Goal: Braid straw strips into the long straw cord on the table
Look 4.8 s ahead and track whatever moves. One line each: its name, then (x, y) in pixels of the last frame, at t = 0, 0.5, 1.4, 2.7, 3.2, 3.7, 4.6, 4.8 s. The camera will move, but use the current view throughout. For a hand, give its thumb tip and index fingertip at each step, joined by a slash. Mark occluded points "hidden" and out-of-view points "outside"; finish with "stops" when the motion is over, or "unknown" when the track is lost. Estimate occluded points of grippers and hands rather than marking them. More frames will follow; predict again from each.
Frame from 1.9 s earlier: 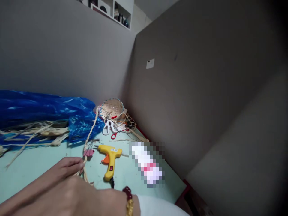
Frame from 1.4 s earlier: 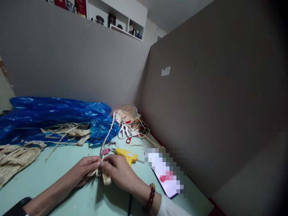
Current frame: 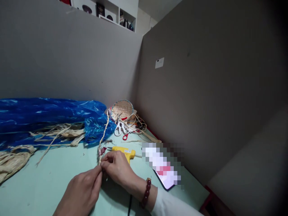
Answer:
braided straw cord: (101, 142) (101, 141) (102, 142) (102, 141) (110, 141) (115, 132) (108, 141) (104, 143)
thin bent straw strip: hidden hidden hidden hidden hidden (49, 134) (105, 165) (109, 165)
left hand: (101, 173)/(103, 180) (99, 158)/(98, 164) (99, 172)/(98, 176) (104, 166)/(100, 174) (102, 168)/(102, 173) (110, 160)/(111, 160) (103, 166)/(101, 172) (103, 168)/(98, 175)
right hand: (103, 165)/(100, 168) (102, 164)/(100, 169) (104, 176)/(104, 169) (104, 175)/(104, 171) (99, 153)/(98, 158) (53, 139)/(54, 143) (107, 135)/(112, 138) (113, 138)/(115, 142)

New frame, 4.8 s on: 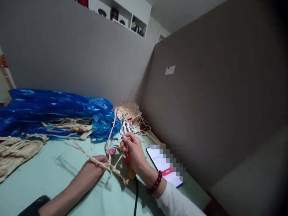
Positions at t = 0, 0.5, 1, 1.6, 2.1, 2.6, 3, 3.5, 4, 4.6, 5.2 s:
thin bent straw strip: (119, 160) (118, 137) (100, 159) (104, 155) (119, 141) (113, 134) (123, 139) (127, 134) (83, 130) (74, 125) (74, 125)
long pale straw strip: hidden hidden hidden hidden hidden hidden hidden hidden hidden (122, 141) (134, 163)
left hand: (111, 163)/(105, 169) (112, 164)/(113, 165) (111, 160)/(115, 162) (113, 161)/(113, 160) (112, 160)/(109, 163) (112, 160)/(106, 164) (112, 159)/(104, 166) (112, 161)/(106, 166) (109, 164)/(106, 166) (109, 161)/(108, 167) (112, 158)/(108, 164)
right hand: (123, 136)/(124, 140) (123, 139)/(122, 143) (113, 165)/(111, 163) (112, 165)/(116, 165) (118, 144)/(117, 151) (119, 151)/(117, 157) (126, 140)/(127, 145) (123, 142)/(123, 139) (83, 132)/(85, 136) (111, 136)/(110, 139) (123, 138)/(123, 139)

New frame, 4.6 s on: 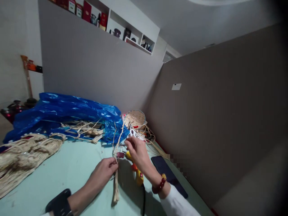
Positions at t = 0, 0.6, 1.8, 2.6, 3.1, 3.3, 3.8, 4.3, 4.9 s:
long pale straw strip: (132, 147) (143, 169) (125, 165) (125, 166) (123, 170) (122, 171) (118, 197) (118, 193) (120, 167)
left hand: (119, 165)/(118, 170) (122, 162)/(117, 168) (124, 163)/(118, 165) (123, 162)/(118, 170) (125, 163)/(120, 168) (126, 163)/(121, 169) (125, 160)/(119, 167) (126, 165)/(119, 171) (124, 163)/(122, 166)
right hand: (123, 141)/(121, 144) (133, 144)/(133, 145) (127, 165)/(131, 177) (130, 172)/(130, 179) (127, 185)/(123, 177) (126, 186)/(123, 174) (125, 170)/(124, 179) (129, 167)/(128, 172) (120, 183)/(118, 181)

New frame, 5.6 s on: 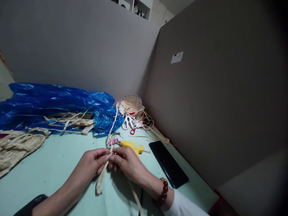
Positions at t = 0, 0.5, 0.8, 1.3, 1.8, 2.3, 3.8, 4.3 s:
long pale straw strip: (134, 193) (137, 192) (135, 192) (126, 190) (134, 187) (139, 190) (96, 185) (97, 191)
left hand: (116, 155)/(115, 157) (112, 157)/(109, 163) (110, 156)/(108, 161) (113, 157)/(110, 165) (108, 171)/(116, 160) (117, 153)/(113, 159) (114, 154)/(110, 161) (113, 160)/(111, 169)
right hand: (109, 155)/(108, 166) (114, 157)/(112, 166) (114, 155)/(112, 160) (114, 155)/(112, 159) (113, 153)/(114, 156) (114, 157)/(113, 157) (114, 159)/(113, 169) (122, 163)/(123, 170)

